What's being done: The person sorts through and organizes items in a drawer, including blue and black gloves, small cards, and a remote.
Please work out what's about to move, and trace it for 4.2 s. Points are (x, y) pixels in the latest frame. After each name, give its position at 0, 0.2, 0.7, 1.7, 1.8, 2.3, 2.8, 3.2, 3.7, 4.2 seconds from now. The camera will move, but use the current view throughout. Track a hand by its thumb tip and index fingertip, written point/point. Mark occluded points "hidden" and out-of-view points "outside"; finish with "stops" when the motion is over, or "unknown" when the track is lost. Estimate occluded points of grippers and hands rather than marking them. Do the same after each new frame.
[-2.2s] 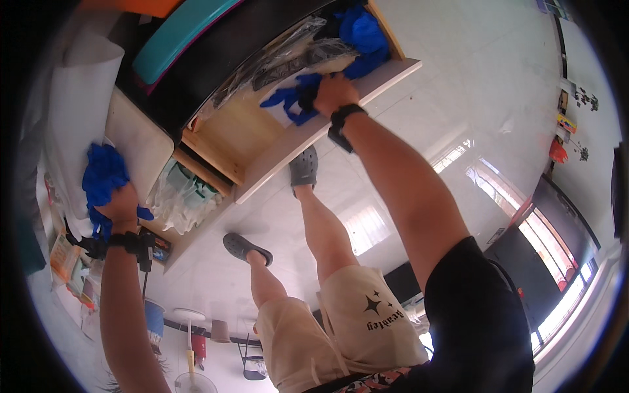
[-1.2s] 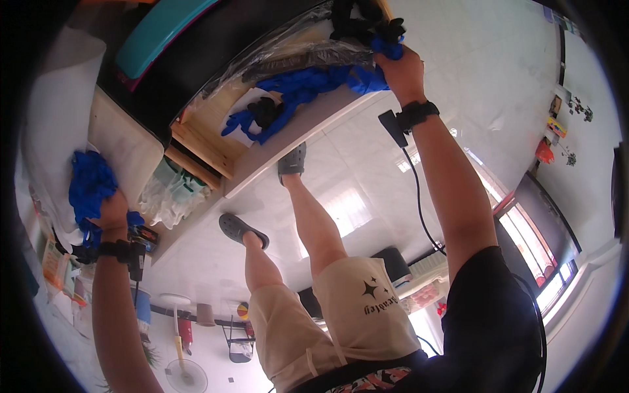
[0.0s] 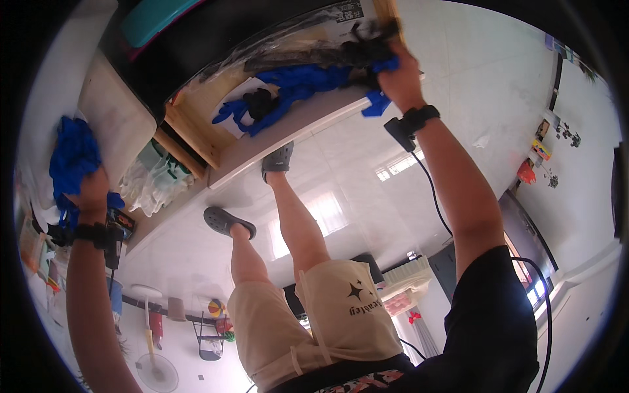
pile of blue and black gloves: (277, 91) (277, 91) (277, 91) (291, 97) (294, 94) (293, 95) (303, 86) (273, 84) stops
small bunch of black and blue gloves: (371, 53) (335, 68) (343, 52) hidden hidden hidden hidden hidden hidden hidden
white paper sheet: (242, 102) (242, 102) (242, 102) (215, 105) (215, 106) (215, 112) (216, 119) (216, 125) (195, 204) (138, 206)
left hand: (91, 143)/(76, 127) (90, 150)/(73, 135) (93, 143)/(75, 123) (84, 135)/(79, 115) (84, 130)/(80, 109) (102, 123)/(97, 118) (104, 106)/(91, 97) (112, 84)/(76, 54) (153, 248)/(145, 235) (138, 228)/(141, 224)
right hand: (383, 65)/(381, 47) (353, 69)/(348, 60) (359, 65)/(358, 54) (226, 109)/(225, 101) (220, 100)/(217, 95) (226, 97)/(222, 93) (237, 89)/(230, 85) (242, 126)/(230, 118) (216, 222)/(218, 220) (191, 230)/(195, 230)

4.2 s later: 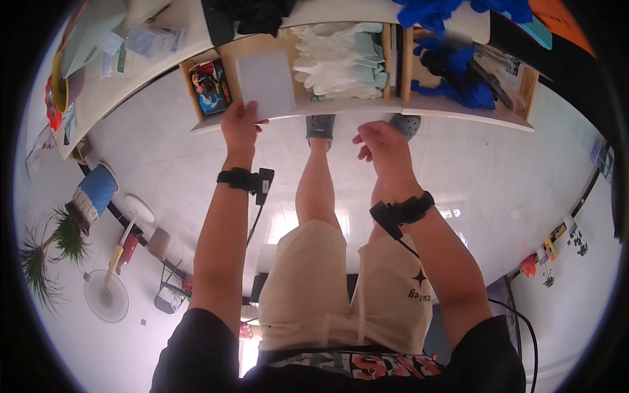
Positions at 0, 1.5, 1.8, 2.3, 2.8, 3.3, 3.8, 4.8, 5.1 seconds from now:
white paper sheet: (265, 84) (200, 72) stops
clear blue card holder with keychain: (153, 41) (223, 99) (244, 83) (246, 90) (237, 95) stops
blue and white packets: (112, 51) (112, 51) (112, 51) (112, 51) (112, 51) (122, 59) (108, 71) (184, 52) (171, 48)
left hand: (254, 103)/(256, 103) (228, 119)/(219, 103) (246, 97)/(237, 82) (248, 107)/(247, 103) (125, 57)/(104, 60) (129, 69)/(122, 71) (112, 71)/(120, 63) (186, 55)/(190, 44) (170, 55)/(176, 45)
right hand: (365, 131)/(358, 135) (235, 115)/(233, 100) (249, 96)/(247, 86) (251, 99)/(256, 96) (264, 96)/(263, 93) (159, 25)/(163, 18) (177, 8)/(176, 1) (173, 7)/outside (166, 5)/outside

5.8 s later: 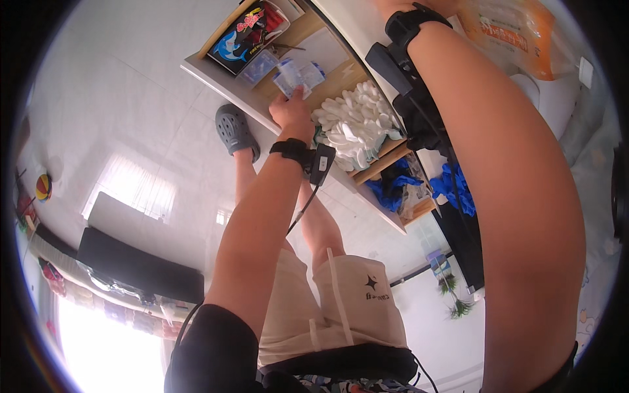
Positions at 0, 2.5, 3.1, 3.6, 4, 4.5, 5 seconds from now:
blue and white packets: (298, 78) (310, 46) (304, 42) (290, 33) stops
small green glue bottle: outside outside outside outside outside (256, 29) (309, 35)
left hand: (299, 87)/(298, 88) (304, 54)/(295, 57) (299, 47)/(296, 55) (304, 52)/(296, 53) outside (273, 41)/(256, 29) (309, 43)/(297, 46)

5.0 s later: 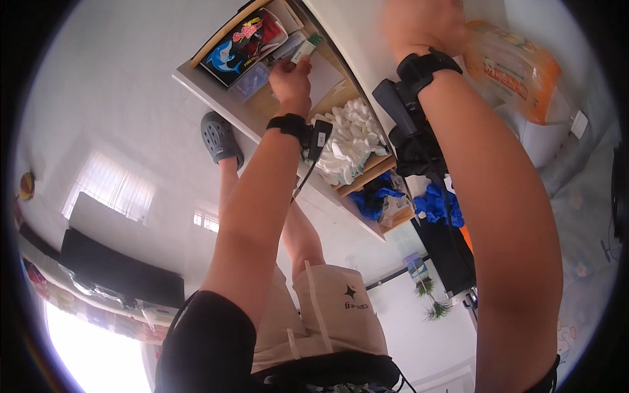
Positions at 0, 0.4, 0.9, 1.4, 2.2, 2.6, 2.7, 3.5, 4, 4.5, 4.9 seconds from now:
white paper sheet: (323, 77) (323, 77) (296, 84) (297, 79) (289, 88) (286, 92) stops
black remote: hidden hidden hidden hidden (416, 98) (421, 86) (420, 80) (339, 154) (244, 151) (243, 174) (244, 215)
left hand: (305, 56)/(292, 57) (295, 53)/(290, 54) (326, 99)/(343, 79) (287, 113)/(303, 91) (258, 173)/(268, 160) (382, 90)/(396, 64) (379, 82)/(384, 57) (299, 157)/(307, 147) (220, 171)/(235, 172) (222, 196)/(233, 182) (208, 220)/(209, 207)
right hand: outside outside outside outside outside (332, 251)/(333, 247) (341, 247)/(339, 245) (318, 237)/(314, 237) (290, 218)/(287, 218) (287, 146)/(265, 132) (266, 202)/(263, 193)

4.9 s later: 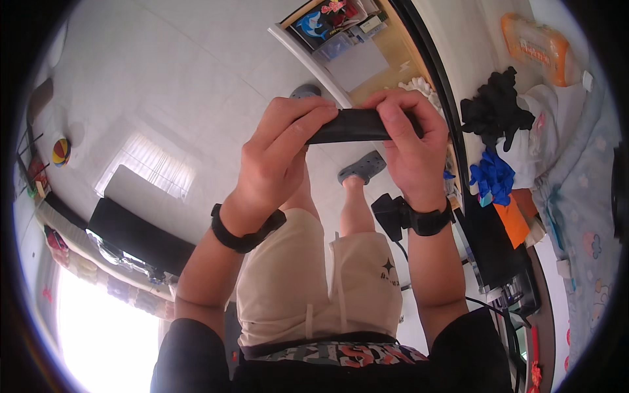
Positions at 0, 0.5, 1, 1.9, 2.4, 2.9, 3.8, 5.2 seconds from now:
pile of blue and black gloves: (428, 178) (428, 178) (428, 178) (412, 158) (411, 176) (418, 175) stops
black remote: (356, 125) (380, 129) (345, 49) hidden hidden hidden hidden hidden
plastic-wrapped black strip: (440, 200) (440, 200) (440, 200) (440, 200) (431, 180) (436, 198) (442, 234) (383, 86)
plastic-wrapped black strip: hidden hidden hidden (440, 158) (440, 158) (438, 164) (437, 174) (354, 85)
left hand: (309, 137)/(328, 110) (348, 142)/(366, 123) (309, 70)/(316, 65) (405, 168)/(414, 170) (406, 172)/(411, 165) (435, 156)/(447, 158) (428, 175)/(438, 167) (392, 152)/(386, 137)
right hand: (380, 110)/(377, 105) (394, 107)/(389, 122) (412, 178)/(405, 175) (398, 178)/(403, 165) (419, 187)/(428, 179) (425, 200)/(432, 193) (419, 230)/(416, 231) (376, 156)/(397, 137)

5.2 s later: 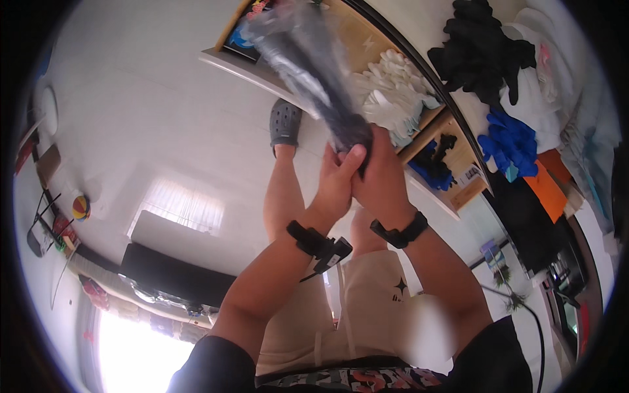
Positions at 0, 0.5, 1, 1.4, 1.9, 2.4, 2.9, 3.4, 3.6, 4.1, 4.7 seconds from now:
plastic-wrapped black strip: (316, 71) (341, 102) (387, 153) (385, 152) (361, 151) (307, 57) (327, 60) (354, 77) (357, 80) (330, 82) (286, 81)
plastic-wrapped black strip: (303, 83) (322, 112) (375, 176) (375, 173) (346, 152) (306, 85) (318, 72) (333, 77) (334, 78) (313, 84) (278, 92)
single blue glove: hidden (368, 200) (403, 209) (454, 168) (454, 168) hidden hidden hidden hidden hidden hidden
left hand: (361, 146)/(357, 130) (358, 176)/(355, 164) (391, 193)/(389, 169) (390, 187)/(386, 169) (397, 197)/(383, 177) (363, 130)/(366, 114) (343, 104)/(335, 79) (352, 113)/(339, 94) (354, 117)/(337, 96) (338, 113)/(312, 93) (338, 122)/(276, 104)
right hand: (348, 156)/(369, 126) (372, 205)/(375, 186) (434, 211)/(428, 211) (441, 205)/(458, 187) (379, 209)/(387, 181) (371, 141)/(379, 121) (366, 141)/(376, 116) (359, 137)/(361, 125) (363, 132)/(363, 122) (344, 137)/(342, 114) (377, 134)/(384, 90)

